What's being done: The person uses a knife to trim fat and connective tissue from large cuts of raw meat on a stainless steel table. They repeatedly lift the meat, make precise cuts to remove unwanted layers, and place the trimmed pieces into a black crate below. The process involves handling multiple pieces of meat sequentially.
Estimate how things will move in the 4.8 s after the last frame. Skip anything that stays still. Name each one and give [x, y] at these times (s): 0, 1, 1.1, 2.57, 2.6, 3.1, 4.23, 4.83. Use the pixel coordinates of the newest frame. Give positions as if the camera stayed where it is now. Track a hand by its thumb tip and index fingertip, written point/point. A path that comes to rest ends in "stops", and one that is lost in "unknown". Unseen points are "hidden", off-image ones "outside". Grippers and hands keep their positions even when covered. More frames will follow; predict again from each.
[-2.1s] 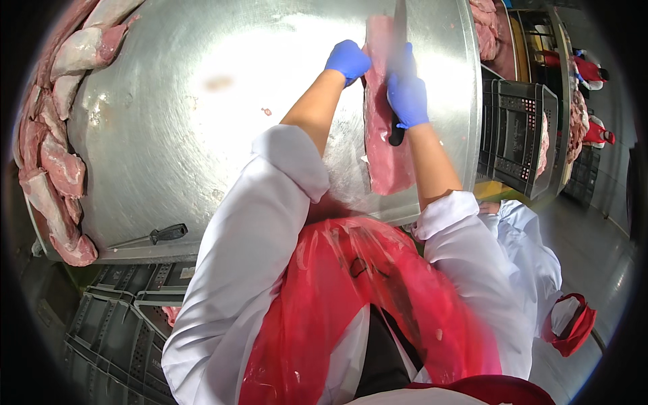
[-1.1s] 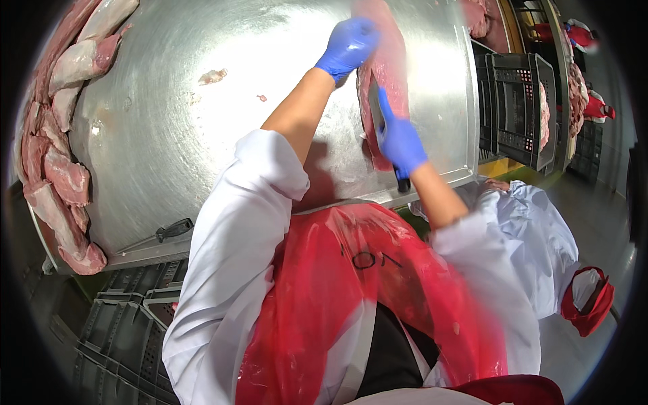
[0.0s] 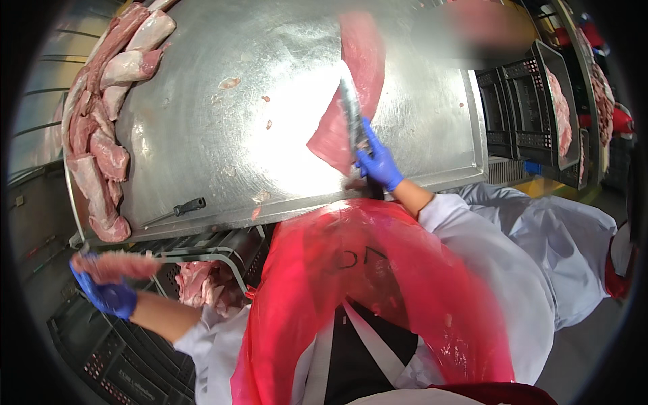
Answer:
large black-handled knife: [356, 127] [381, 147] [392, 150] [432, 124] [431, 122] [382, 89] [367, 89] [414, 107]
long lean pink pork loin: [349, 96] [358, 64] [358, 64] hidden hidden hidden hidden hidden
fat-capped pork loin: [109, 157] [109, 157] [109, 157] [109, 157] [109, 157] [109, 155] [171, 89] [339, 77]
left hand: [78, 266]/[78, 249] [275, 98]/[255, 88] [263, 101]/[263, 93] [375, 24]/outside [351, 35]/[327, 11] [132, 161]/[119, 175] [207, 98]/[197, 98] [347, 64]/[323, 36]
right hand: [358, 152]/[366, 121] [398, 161]/[385, 136] [410, 175]/[405, 144] [431, 136]/[439, 113] [431, 135]/[438, 111] [386, 108]/[389, 84] [367, 103]/[377, 78] [405, 114]/[415, 100]

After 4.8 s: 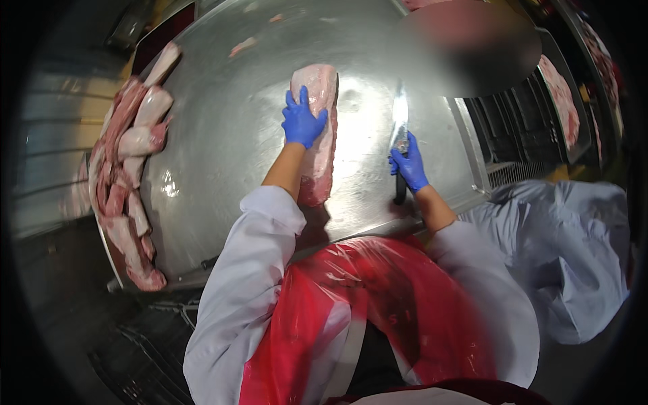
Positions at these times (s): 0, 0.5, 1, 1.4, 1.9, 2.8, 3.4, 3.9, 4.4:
large black-handled knife: [400, 140] [362, 68] [353, 83] [360, 112] [350, 88] [418, 194] [398, 144] [340, 173] [308, 195]
fat-capped pork loin: [316, 134] [330, 110] [328, 110] [330, 111] [325, 95] [325, 102] [319, 155] [315, 155] [310, 165]
long thick strip of meat: hidden hidden hidden hidden hidden hidden hidden [287, 132] [263, 149]
left hand: [325, 114]/[298, 91] [335, 87]/[320, 61] [335, 90]/[319, 62] [336, 86]/[317, 59] [330, 107]/[323, 79] [312, 103]/[314, 85] [310, 120]/[303, 109] [287, 105]/[287, 94] [226, 108]/[223, 85]
right hand: [392, 151]/[400, 131] [356, 76]/[366, 50] [352, 86]/[355, 59] [360, 108]/[358, 80] [347, 94]/[350, 65] [413, 215]/[430, 184] [389, 146]/[404, 116] [335, 170]/[313, 146] [329, 206]/[302, 186]

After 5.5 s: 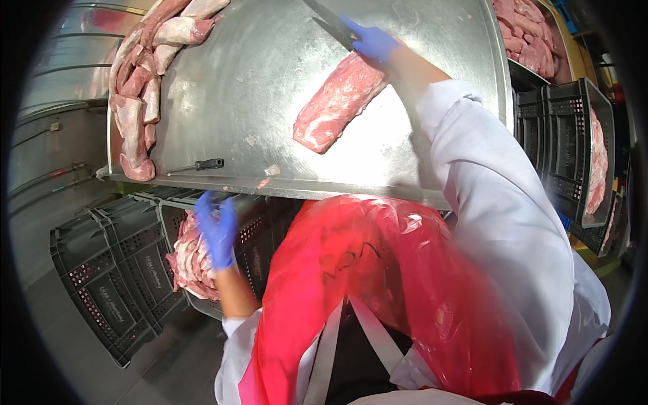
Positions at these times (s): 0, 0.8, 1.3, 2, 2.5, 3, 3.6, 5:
large black-handled knife: [342, 28] [458, 107] [430, 72] [412, 85] [420, 60] [430, 60] [419, 106] [392, 109]
fat-capped pork loin: [339, 101] [382, 92] [373, 95] [367, 98] [369, 98] [378, 104] [381, 104] [360, 109]
left hand: [230, 206]/[210, 194] [399, 97]/[388, 56] [351, 134]/[337, 92] [342, 145]/[339, 110] [341, 143]/[336, 106] [343, 144]/[338, 105] [342, 139]/[344, 101] [382, 45]/[378, 53]
right hand: [360, 43]/[346, 18] [443, 113]/[468, 102] [421, 76]/[437, 61] [410, 87]/[424, 64] [417, 68]/[431, 44] [425, 62]/[435, 35] [413, 104]/[429, 74] [388, 104]/[392, 75]

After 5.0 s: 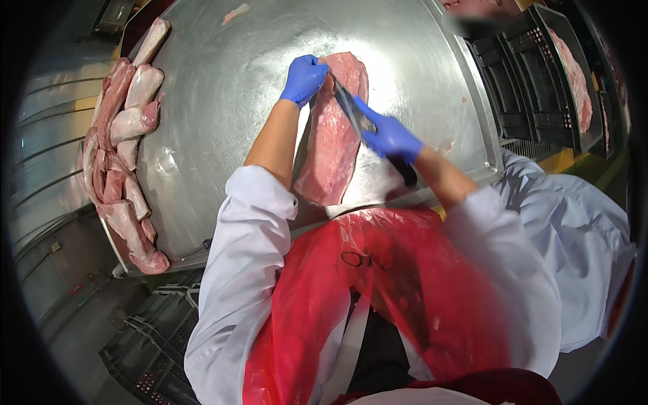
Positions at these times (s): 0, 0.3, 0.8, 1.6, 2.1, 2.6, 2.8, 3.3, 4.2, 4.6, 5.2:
large black-handled knife: [366, 126] [359, 130] [345, 155] [340, 188] [286, 180] [362, 121] [403, 97] [413, 105] [397, 89] [403, 80] [400, 78]
fat-capped pork loin: [334, 132] [333, 124] [322, 128] [305, 149] [305, 149] [305, 149] [305, 149] [316, 120] [314, 109] [304, 107] [292, 109]
thin flap of meat and membrane: hidden [320, 76] [298, 86] [243, 150] [156, 233] [209, 356] hidden hidden hidden hidden hidden
left hand: [331, 64]/[329, 73] [329, 58]/[326, 65] [285, 33]/[293, 36] [205, 91]/[216, 93] [113, 268]/[107, 240] [191, 373]/[188, 371] [243, 237]/[211, 230] [300, 100]/[300, 96] [342, 83]/[334, 83] [300, 133]/[294, 109] [340, 90]/[337, 88]
right hand: [360, 123]/[352, 90] [350, 126]/[341, 93] [349, 162]/[339, 130] [344, 193]/[326, 163] [296, 190]/[276, 167] [365, 137]/[358, 104] [395, 106]/[405, 75] [406, 116]/[422, 87] [392, 99]/[408, 68] [392, 84]/[407, 57] [394, 87]/[406, 57]

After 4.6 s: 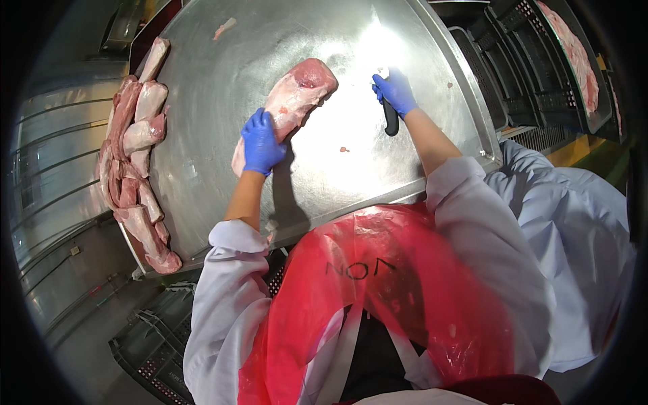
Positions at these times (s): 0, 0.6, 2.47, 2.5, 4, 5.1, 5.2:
large black-handled knife: [384, 73] [378, 71] [283, 102] [291, 98] [297, 148] [281, 129] [316, 92]
pale strip of fat: hidden hidden [241, 91] [234, 99] [232, 136] [203, 310] [220, 336]
left hand: [287, 136]/[278, 114] [320, 91]/[318, 89] [209, 81]/[213, 83] [209, 94]/[210, 97] [214, 119]/[218, 131] [186, 349]/[181, 339] [206, 340]/[196, 335]
right hand: [373, 78]/[385, 49] [373, 81]/[382, 49] [292, 115]/[281, 89] [293, 106]/[282, 80] [292, 147]/[275, 130] [285, 145]/[274, 118] [312, 102]/[305, 74]

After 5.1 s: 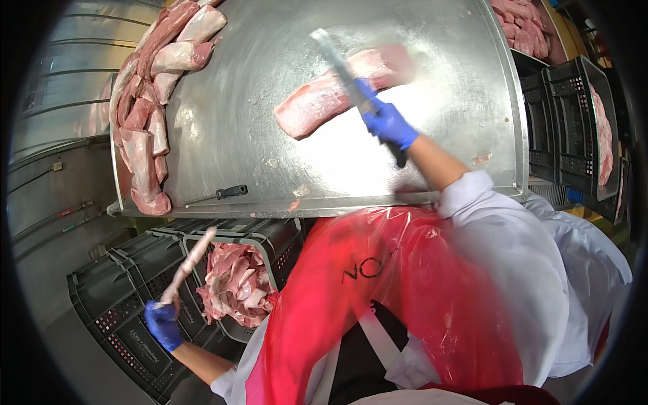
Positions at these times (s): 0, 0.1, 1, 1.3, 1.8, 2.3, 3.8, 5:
large black-handled knife: [359, 96] [400, 78] [400, 79] [395, 93] [460, 137] [407, 91] [368, 99] [309, 133]
fat-capped pork loin: [340, 91] [340, 91] [349, 81] [347, 84] [347, 88] [328, 89] [348, 81] [335, 91]
pale strip of fat: [188, 265] [198, 299] hidden hidden hidden hidden hidden hidden
wide strip of fat and meat: hidden hidden hidden hidden hidden hidden [358, 47] [266, 45]
left hand: [157, 307]/[153, 293] [181, 300]/[169, 292] [320, 109]/[322, 88] [314, 112]/[320, 87] [353, 105]/[339, 83] [376, 74]/[369, 75] [358, 37]/[363, 36] [219, 33]/[230, 19]
right hand: [358, 113]/[355, 84] [393, 85]/[394, 58] [395, 89]/[405, 62] [394, 107]/[401, 80] [451, 151]/[473, 125] [402, 101]/[416, 74] [365, 100]/[360, 71] [302, 136]/[295, 107]

